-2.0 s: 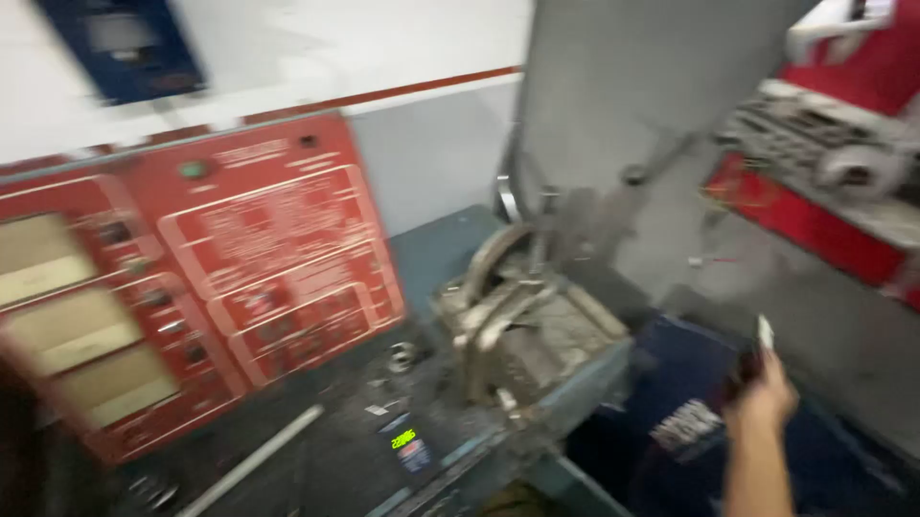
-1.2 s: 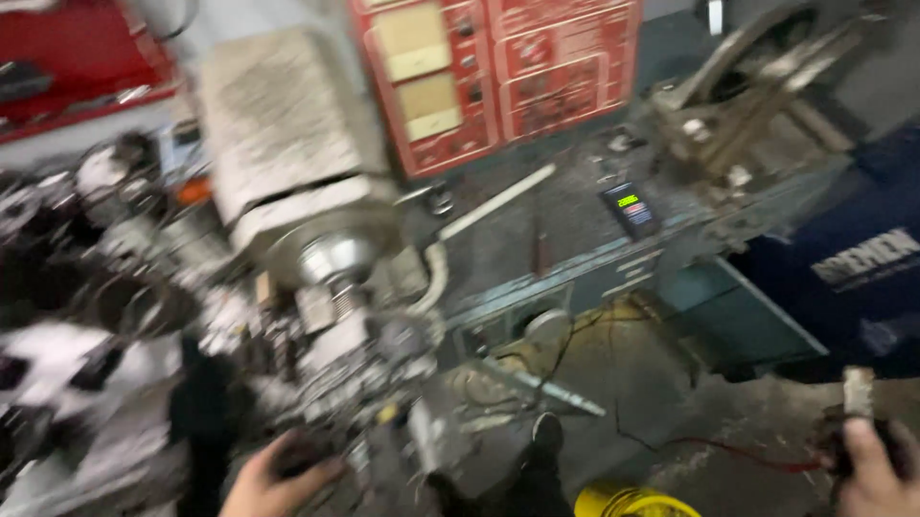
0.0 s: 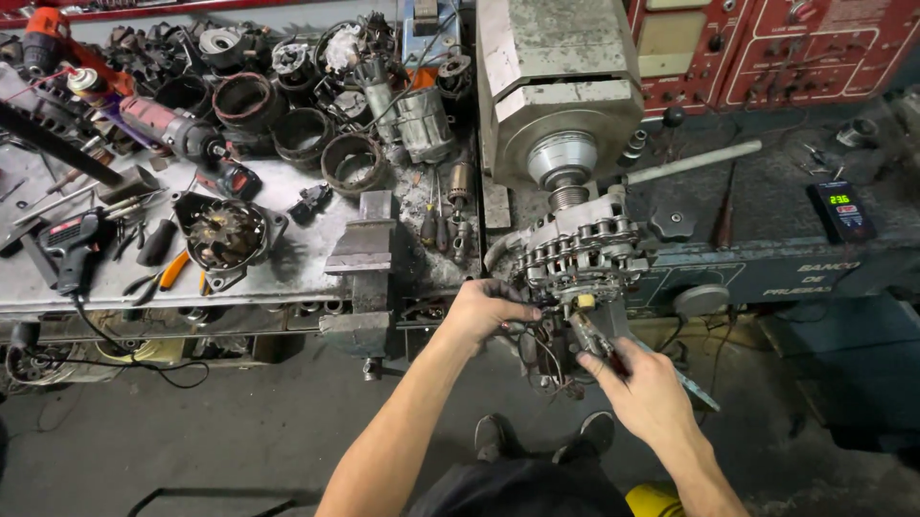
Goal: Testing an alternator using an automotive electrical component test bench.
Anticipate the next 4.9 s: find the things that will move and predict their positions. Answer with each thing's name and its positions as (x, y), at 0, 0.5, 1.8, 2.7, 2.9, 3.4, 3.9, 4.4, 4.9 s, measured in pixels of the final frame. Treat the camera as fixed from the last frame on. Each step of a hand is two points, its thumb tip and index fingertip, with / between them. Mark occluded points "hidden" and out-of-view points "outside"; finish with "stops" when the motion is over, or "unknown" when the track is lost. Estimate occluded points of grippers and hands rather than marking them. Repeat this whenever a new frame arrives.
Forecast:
metal clamp with red cable: (592, 340) (587, 335) (578, 342) (573, 325) stops
left hand: (531, 317)/(517, 307) (528, 315)/(516, 308) (526, 308)/(523, 303) (518, 296)/(522, 294) (498, 306)/(499, 304) (560, 405)/(551, 381) (533, 375)/(536, 377) (531, 362)/(525, 381) (528, 365)/(524, 371)
right hand: (588, 363)/(604, 364) (585, 353)/(595, 349) (591, 354)/(578, 371) (574, 343)/(564, 357) (572, 351)/(569, 347) (627, 351)/(621, 348) (632, 389)/(624, 384) (570, 388)/(566, 379) (549, 401)/(551, 394)

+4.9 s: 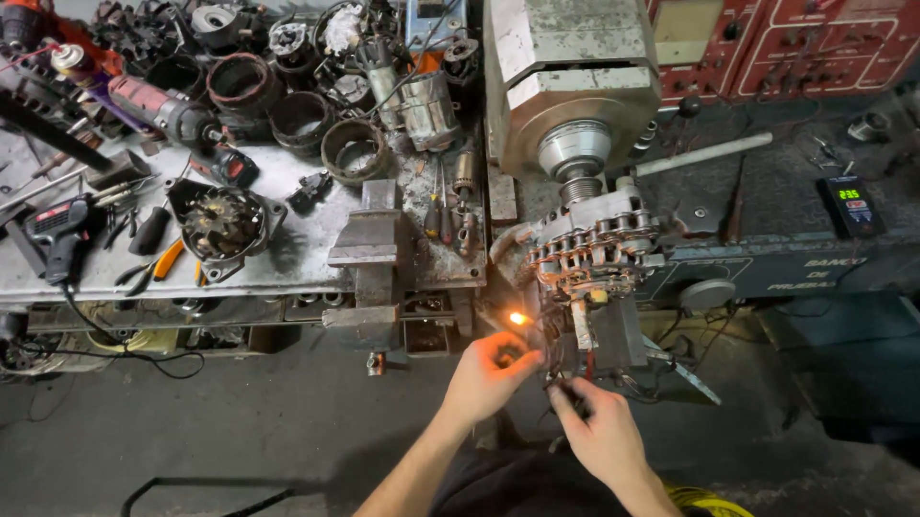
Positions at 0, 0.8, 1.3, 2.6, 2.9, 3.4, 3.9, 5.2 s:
left hand: (532, 363)/(529, 368) (505, 357)/(499, 358) (539, 326)/(535, 320) (521, 347)/(518, 330) (498, 356)/(494, 347) (491, 364)/(490, 361) (519, 344)/(522, 336) (527, 357)/(529, 359)
right hand: (553, 400)/(555, 392) (671, 364)/(686, 350) (580, 353)/(595, 359) (588, 334)/(587, 343) (610, 337)/(609, 343) (618, 361)/(619, 364) stops

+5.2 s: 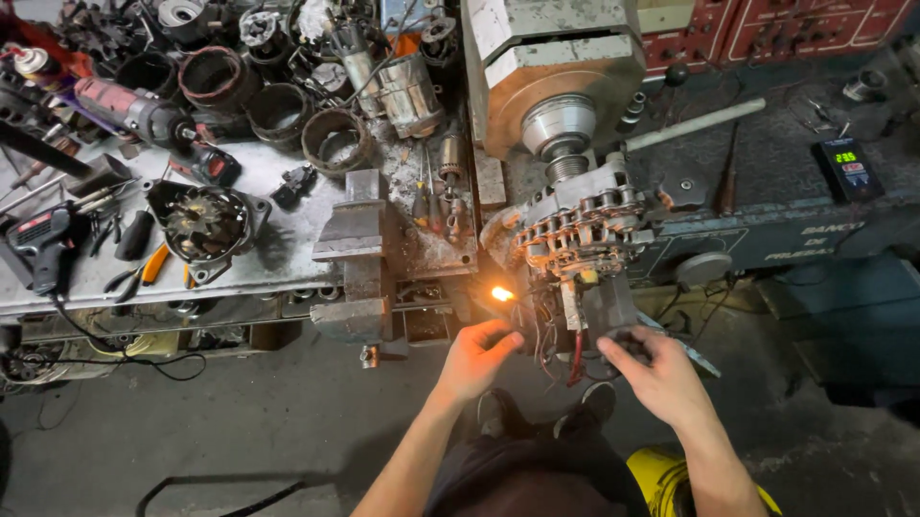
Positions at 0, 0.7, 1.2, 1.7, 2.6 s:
left hand: (516, 344)/(520, 346) (451, 384)/(452, 383) unknown
right hand: (607, 350)/(604, 347) (639, 333)/(634, 334) (675, 265)/(672, 275) (629, 262)/(620, 276) (613, 267)/(614, 267)

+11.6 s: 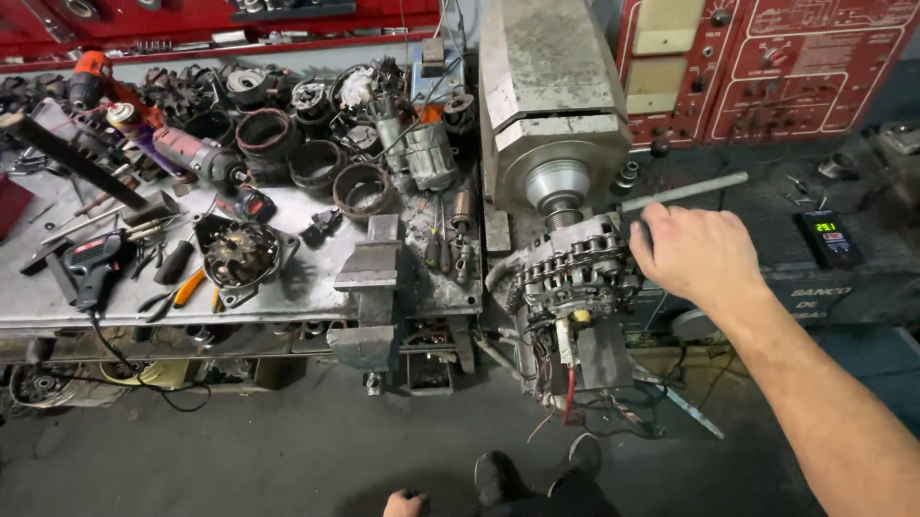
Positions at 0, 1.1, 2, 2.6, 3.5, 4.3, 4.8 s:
right hand: (643, 223)/(667, 227) (636, 224)/(658, 231) (606, 334)/(604, 315) (594, 338)/(597, 330) (588, 334)/(591, 329) (589, 334)/(592, 329) (589, 334)/(600, 327)

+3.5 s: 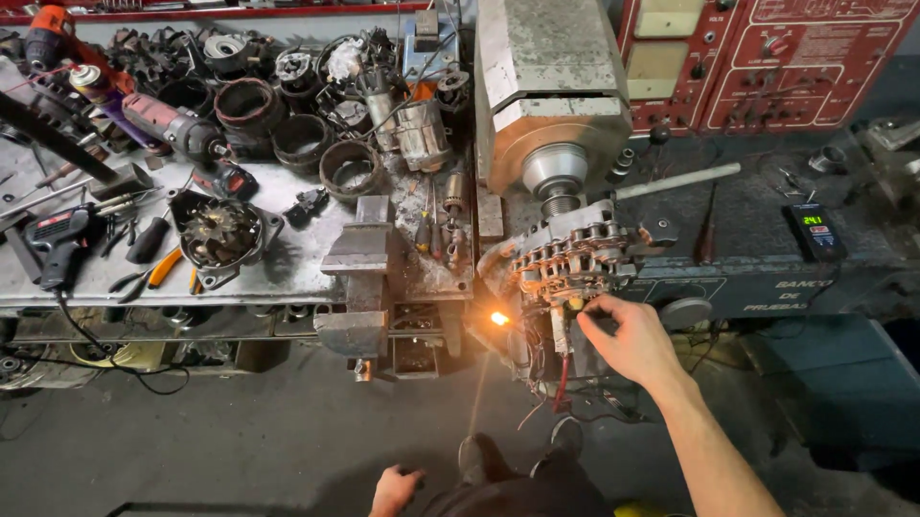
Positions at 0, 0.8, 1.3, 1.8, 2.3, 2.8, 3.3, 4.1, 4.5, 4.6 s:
left hand: (420, 473)/(418, 480) (418, 481)/(416, 493) (420, 481)/(417, 489) (420, 480)/(420, 486) (423, 480)/(417, 484) (430, 470)/(426, 475) (421, 478)/(419, 488) (392, 489)/(387, 501) (389, 471)/(383, 481) (393, 461)/(390, 470)
right hand: (585, 323)/(588, 318) (586, 323)/(589, 318) (586, 323)/(597, 316) (587, 326)/(595, 316) (586, 325)/(591, 315) (605, 337)/(600, 326) (646, 388)/(639, 382) (646, 384)/(640, 375) (674, 233)/(682, 204) (655, 210)/(650, 191)

